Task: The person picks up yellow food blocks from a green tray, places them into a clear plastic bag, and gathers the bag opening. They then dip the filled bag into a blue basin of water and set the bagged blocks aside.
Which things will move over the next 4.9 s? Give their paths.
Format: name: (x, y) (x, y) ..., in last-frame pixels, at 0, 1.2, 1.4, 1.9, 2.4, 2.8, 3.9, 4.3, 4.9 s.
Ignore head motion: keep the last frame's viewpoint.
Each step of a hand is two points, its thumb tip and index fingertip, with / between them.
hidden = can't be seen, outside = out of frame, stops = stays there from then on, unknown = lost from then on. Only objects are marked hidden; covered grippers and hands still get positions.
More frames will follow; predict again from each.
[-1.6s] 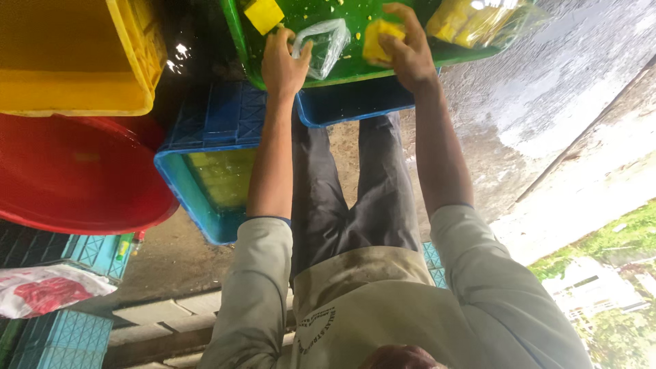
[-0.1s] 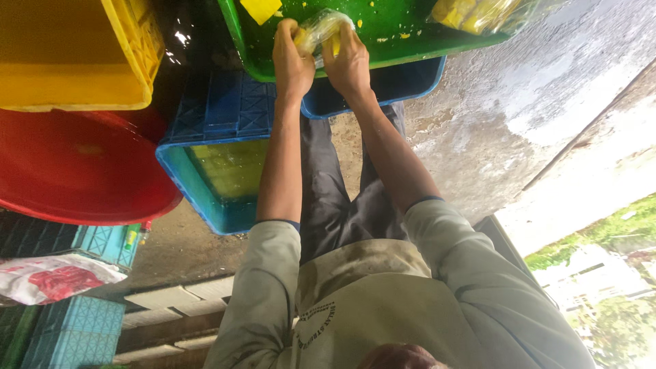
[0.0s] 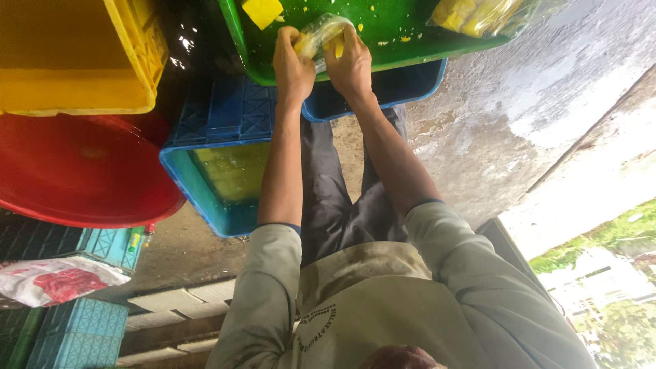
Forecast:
clear plastic bag: (323, 36) (325, 48) (321, 45) (332, 48) (324, 46) (328, 45) (343, 34) (330, 51) (331, 60)
stack of yellow blocks: hidden (371, 15) (327, 46) (326, 52) hidden hidden hidden hidden hidden
stack of yellow blocks: hidden hidden hidden hidden (353, 39) (320, 46) hidden hidden hidden
left hand: (305, 53)/(298, 29) (321, 46)/(315, 30) (313, 36)/(315, 22) (329, 54)/(325, 30) (326, 41)/(316, 18) (325, 24)/outside (327, 43)/(332, 21) (303, 76)/(303, 53) (316, 81)/(312, 70)
right hand: (328, 38)/(337, 26) (379, 18)/(374, 4) (335, 35)/(326, 29) (345, 38)/(342, 23) (355, 25)/(352, 24) (326, 55)/(328, 36) outside outside (362, 84)/(367, 79)

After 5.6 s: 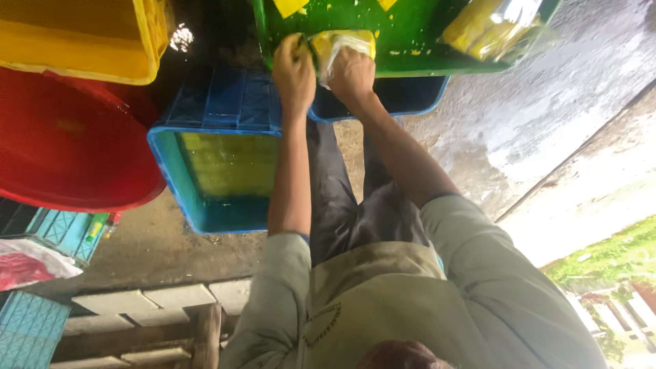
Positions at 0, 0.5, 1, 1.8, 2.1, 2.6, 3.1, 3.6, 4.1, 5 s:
clear plastic bag: (341, 51) (341, 43) (346, 39) (356, 48) (372, 45) (390, 44) (398, 45) (395, 52) (377, 55) (369, 43)
left hand: (307, 42)/(301, 33) (317, 16)/(314, 24) (317, 23)/(323, 23) (332, 28)/(340, 30) (346, 23)/(352, 27) (359, 24)/(363, 24) (360, 32)/(364, 33) (352, 32)/(356, 36) (356, 21)/(361, 18) (349, 70)/(348, 58)
right hand: (328, 62)/(336, 57) (324, 50)/(336, 36) (327, 52)/(333, 25) (345, 63)/(355, 33) (352, 57)/(369, 22) (380, 54)/(386, 31) (375, 51)/(388, 33) (378, 58)/(397, 39) (362, 70)/(374, 47) (352, 64)/(357, 57)

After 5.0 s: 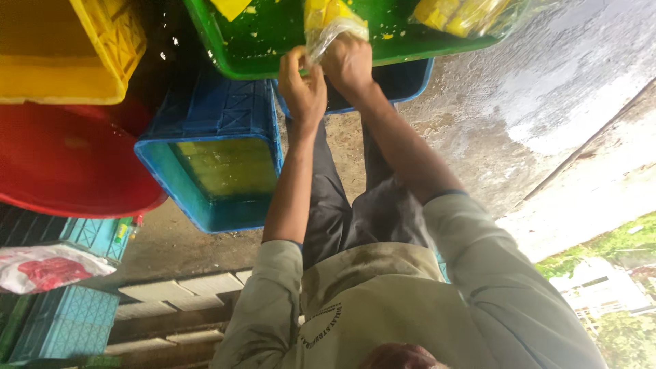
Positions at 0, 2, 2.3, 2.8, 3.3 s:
clear plastic bag: (333, 26) (350, 30) (355, 42) (354, 50) (355, 67)
left hand: (313, 60)/(309, 47) outside (364, 87)/(330, 35) (309, 61)/(313, 38) (329, 92)/(322, 72)
right hand: (320, 51)/(324, 42) (326, 28)/(340, 0) (371, 90)/(372, 76) (389, 78)/(390, 74) (401, 100)/(399, 88)

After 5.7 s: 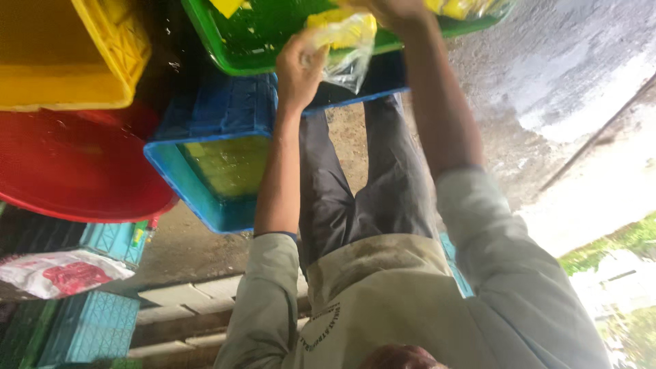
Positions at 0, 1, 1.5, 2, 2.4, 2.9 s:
clear plastic bag: (343, 46) (346, 42) (347, 37) (342, 10) (339, 11) (338, 6)
stack of yellow blocks: hidden hidden hidden hidden (377, 24) (354, 17)
left hand: (324, 50)/(321, 31) (352, 54)/(346, 20) (350, 49)/(339, 22) (351, 24)/outside (345, 11)/outside outside
right hand: (369, 19)/(357, 4) outside unknown

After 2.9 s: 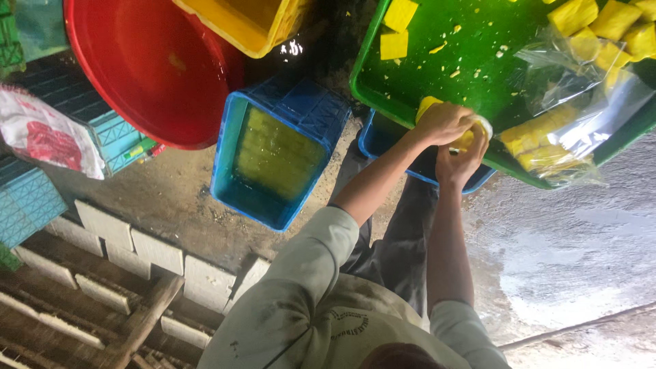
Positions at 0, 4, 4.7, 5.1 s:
clear plastic bag: (456, 125) (449, 157) (456, 144) (458, 149)
stack of yellow blocks: hidden (517, 138) (451, 151) hidden
left hand: (474, 122)/(478, 117) (427, 154)/(440, 141) (441, 150)/(450, 133) (462, 157)/(472, 138)
right hand: (453, 136)/(477, 126) (524, 147)/(538, 126) (446, 156)/(475, 147) (468, 167)/(479, 157)

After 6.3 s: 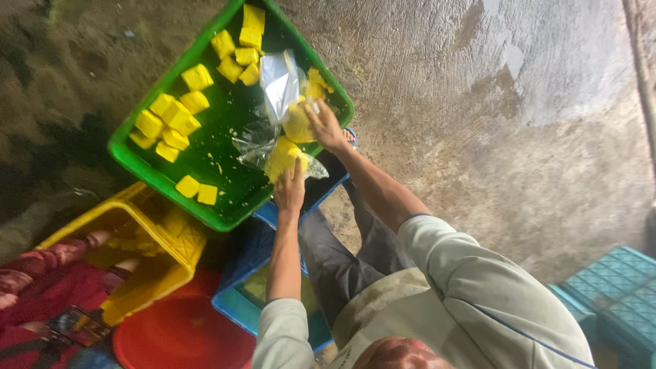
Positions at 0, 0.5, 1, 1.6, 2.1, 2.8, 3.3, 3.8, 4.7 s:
clear plastic bag: (287, 161) (278, 188) (371, 197) (360, 198) (291, 250) (249, 274) hidden hidden hidden
clear bag of yellow blocks: (300, 120) (323, 135) (393, 176) (348, 225) (279, 280) (235, 290) hidden hidden hidden
crumpled clear plastic bag: (256, 144) (256, 144) (256, 144) (256, 144) (256, 144) (256, 144) (265, 166) (275, 190) (219, 213)
left hand: (302, 166)/(297, 146) (270, 198)/(267, 185) (365, 207)/(365, 199) (311, 359)/(298, 361) (355, 329)/(356, 332) (432, 292)/(439, 286) (410, 326)/(415, 322) (300, 242)/(302, 229) (114, 258)/(110, 260)
right hand: (301, 98)/(296, 93) (296, 169)/(302, 167) (356, 217)/(346, 195) (342, 189)/(349, 183) (290, 249)/(287, 244) (244, 278)/(248, 269) (275, 186)/(275, 192) (284, 193)/(276, 183) (259, 218)/(262, 178)

